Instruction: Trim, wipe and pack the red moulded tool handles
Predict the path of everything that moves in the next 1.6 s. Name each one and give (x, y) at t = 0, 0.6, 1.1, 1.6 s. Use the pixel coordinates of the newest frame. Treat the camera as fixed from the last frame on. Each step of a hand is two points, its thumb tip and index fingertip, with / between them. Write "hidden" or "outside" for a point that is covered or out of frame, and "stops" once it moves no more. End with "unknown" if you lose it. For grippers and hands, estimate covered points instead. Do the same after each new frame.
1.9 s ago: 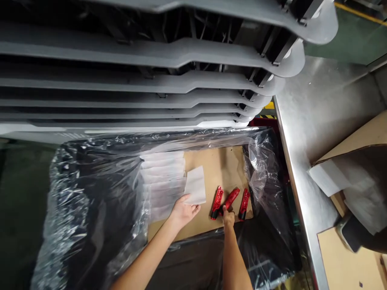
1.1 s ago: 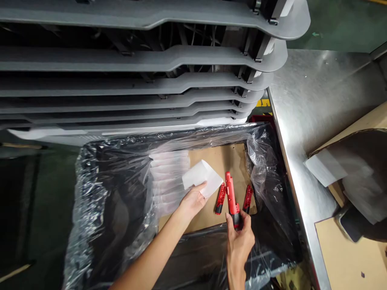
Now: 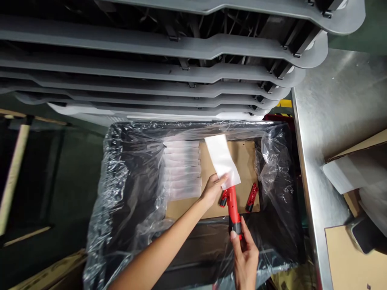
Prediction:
white foam sleeve: (222, 161) (225, 175) (225, 181) (226, 195)
left hand: (231, 173)/(229, 173) (233, 194)/(238, 197) (223, 186)/(235, 202) (220, 194)/(224, 201)
right hand: (233, 232)/(239, 219) (240, 235)/(236, 231) (234, 230)/(227, 226) (236, 228)/(230, 224)

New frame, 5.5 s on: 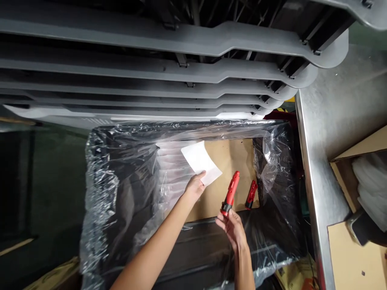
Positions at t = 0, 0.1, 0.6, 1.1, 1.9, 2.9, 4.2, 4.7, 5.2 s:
red tool handle with black grip: (230, 193) (234, 198) (235, 209) (236, 213) (231, 219) (230, 219) hidden hidden hidden
white foam sleeve: (201, 162) (205, 160) (215, 165) (210, 167) (219, 191) (226, 219) hidden (178, 215) (178, 215)
left hand: (207, 169)/(208, 169) (210, 170)/(212, 169) (217, 172)/(218, 172) (216, 171)/(217, 174) (225, 188)/(227, 189) (224, 208)/(233, 217) unknown
right hand: (229, 209)/(222, 210) (232, 217)/(223, 214) (231, 231)/(227, 223) (233, 233)/(240, 227) (228, 231)/(237, 220) (234, 230)/(229, 231) (245, 229)/(242, 223) unknown

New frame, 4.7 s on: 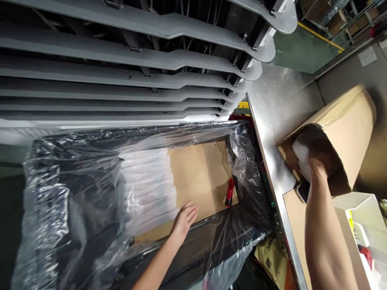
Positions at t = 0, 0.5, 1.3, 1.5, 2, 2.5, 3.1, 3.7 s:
red tool handle with black grip: (230, 192) (230, 192) (229, 192) (224, 190) (207, 208) (208, 211) (204, 215) (203, 215)
white foam sleeve: hidden (248, 167) (183, 200) (186, 197) (187, 189) (184, 193) (188, 189) (195, 193)
left hand: (192, 208)/(192, 202) (214, 187)/(226, 195) (185, 198)/(188, 196) (184, 189)/(186, 190) (187, 185)/(188, 185) (183, 188)/(185, 188) (187, 187)/(188, 187) (197, 196)/(198, 197)

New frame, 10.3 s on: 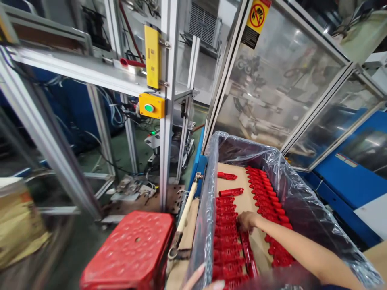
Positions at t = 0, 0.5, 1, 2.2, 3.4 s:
plain red moulded handle: (247, 251) (249, 223) (261, 202) (193, 209) (160, 208)
right hand: (238, 235)/(242, 231) (253, 205)/(249, 207) (285, 210)/(279, 201) (189, 168)/(189, 170) (236, 162)/(238, 167)

